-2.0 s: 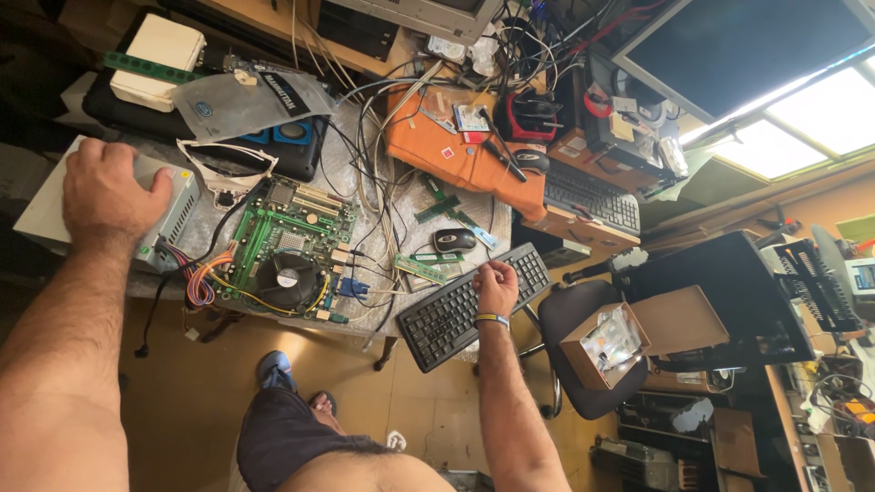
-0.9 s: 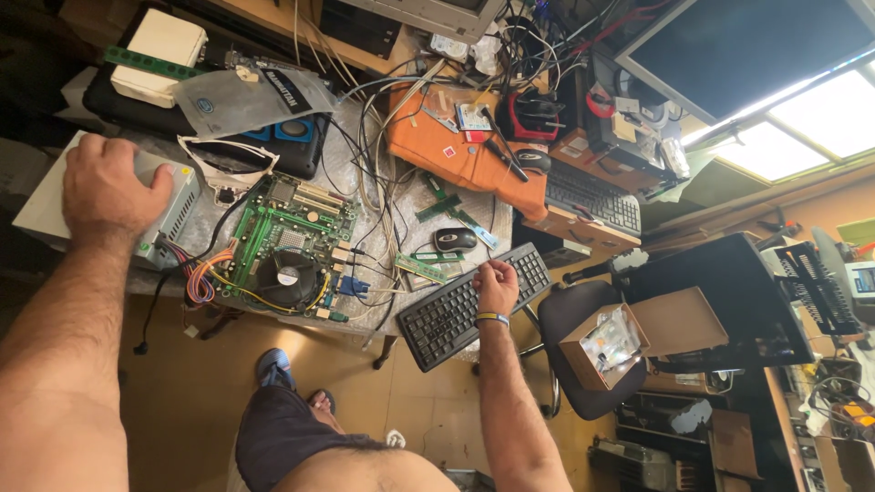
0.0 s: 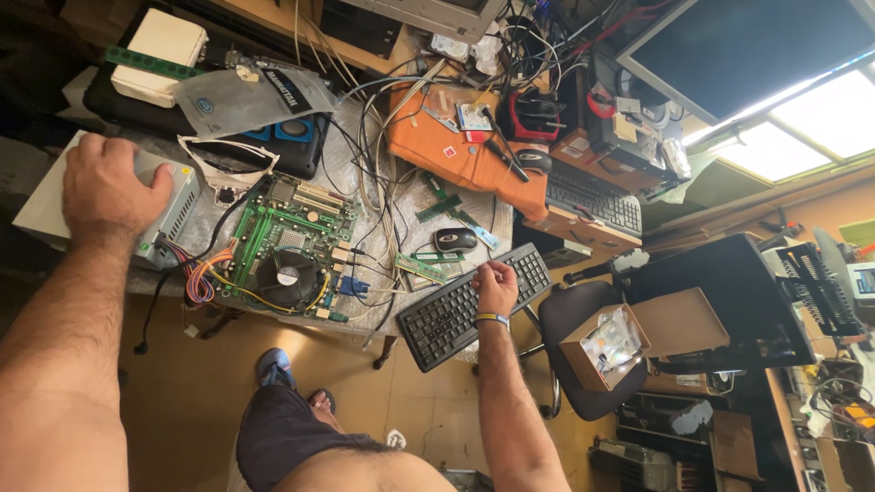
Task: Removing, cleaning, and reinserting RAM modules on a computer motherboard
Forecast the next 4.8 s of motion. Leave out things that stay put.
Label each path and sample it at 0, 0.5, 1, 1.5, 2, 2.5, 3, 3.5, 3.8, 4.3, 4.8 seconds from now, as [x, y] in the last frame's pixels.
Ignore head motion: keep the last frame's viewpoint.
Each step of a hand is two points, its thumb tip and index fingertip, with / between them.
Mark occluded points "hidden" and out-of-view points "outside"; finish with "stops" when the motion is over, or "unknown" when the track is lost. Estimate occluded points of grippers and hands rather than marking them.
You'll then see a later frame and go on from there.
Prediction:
left hand: [165, 169]/[129, 158] [165, 169]/[129, 156] [166, 170]/[129, 157] [166, 169]/[129, 157] [164, 169]/[129, 156] [164, 170]/[129, 157] [129, 155]/[52, 146] [132, 154]/[69, 155] stops

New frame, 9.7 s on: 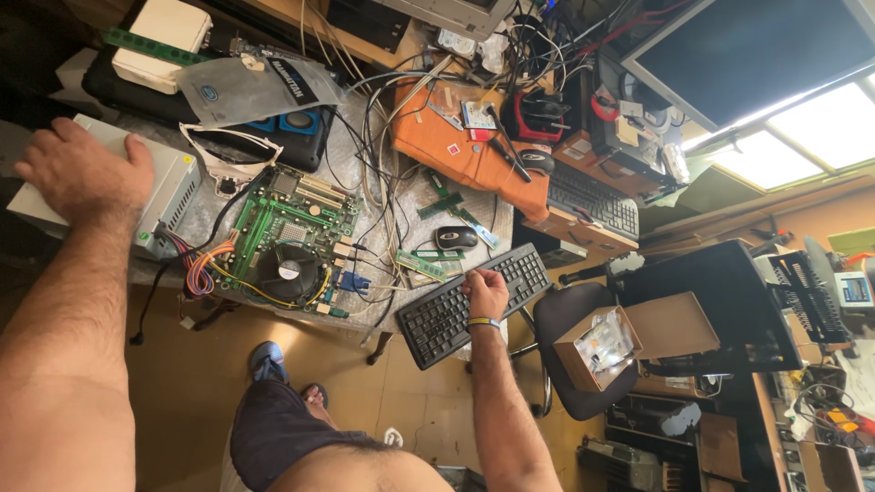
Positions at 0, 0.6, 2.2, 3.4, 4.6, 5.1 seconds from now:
left hand: [132, 143]/[69, 137] [132, 143]/[70, 137] [130, 135]/[66, 133] [132, 140]/[73, 137] outside [40, 211]/[39, 190]
right hand: [472, 272]/[476, 275] [471, 273]/[475, 275] [466, 277]/[472, 280] [460, 291]/[462, 292] [356, 224]/[366, 215] [17, 234]/[36, 115]

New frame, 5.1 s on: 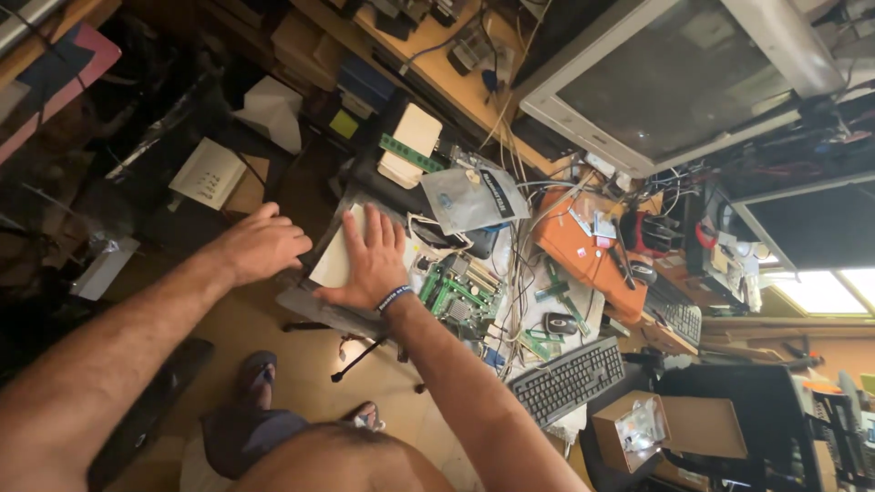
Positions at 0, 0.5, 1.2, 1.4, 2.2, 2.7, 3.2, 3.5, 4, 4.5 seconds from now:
green RAM stick: [433, 291] [433, 291] [433, 291] [433, 291] [433, 291] [433, 291] [433, 291] [433, 291] [435, 311] [441, 302]
black power cord with plug: hidden hidden [282, 259] [259, 209] [345, 241] [409, 256] [389, 238] stops
left hand: [301, 269]/[301, 251] [298, 268]/[292, 250] [270, 248]/[276, 240] [250, 205]/[245, 192] [444, 258]/[453, 253] [419, 261]/[437, 243] [385, 389]/[378, 390] [410, 357]/[403, 367] [407, 349]/[403, 357] [403, 363]/[395, 366]
right hand: [315, 302]/[345, 214] [321, 293]/[347, 206] [317, 292]/[354, 208] [318, 294]/[355, 210] [426, 369]/[431, 349] [490, 350]/[490, 338] [443, 275]/[458, 279] [442, 278]/[455, 283] [440, 290]/[448, 291] [453, 291]/[461, 295]

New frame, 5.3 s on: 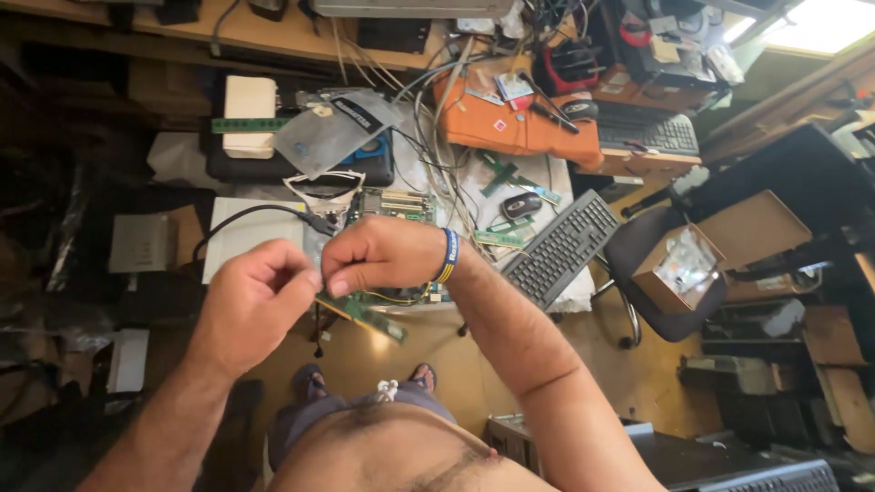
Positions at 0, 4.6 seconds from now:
green RAM stick: [361, 316] [640, 399]
left hand: [313, 273]/[314, 275] [633, 416]/[634, 419]
right hand: [331, 288]/[333, 289] outside

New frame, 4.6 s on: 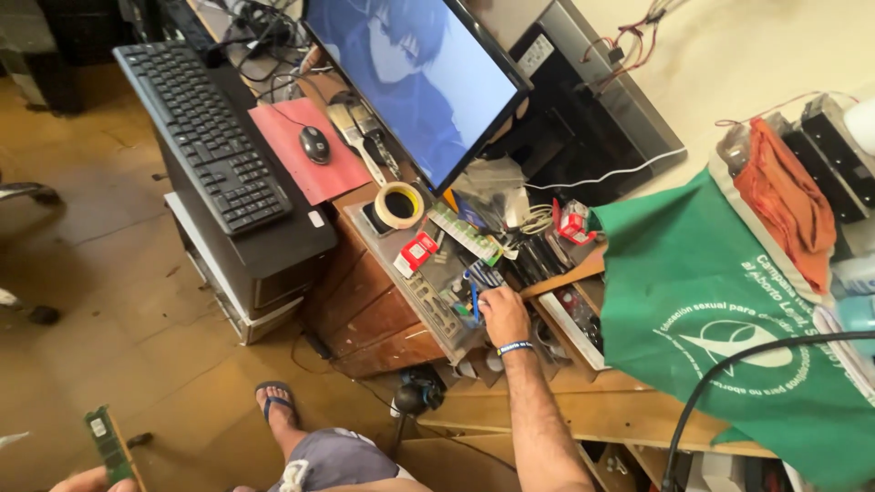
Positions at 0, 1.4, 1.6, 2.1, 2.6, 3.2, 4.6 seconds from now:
green RAM stick: [112, 448] outside outside outside outside outside outside
left hand: [150, 458]/[155, 444] outside outside outside outside outside outside
right hand: [480, 305]/[481, 296] outside outside outside outside outside outside

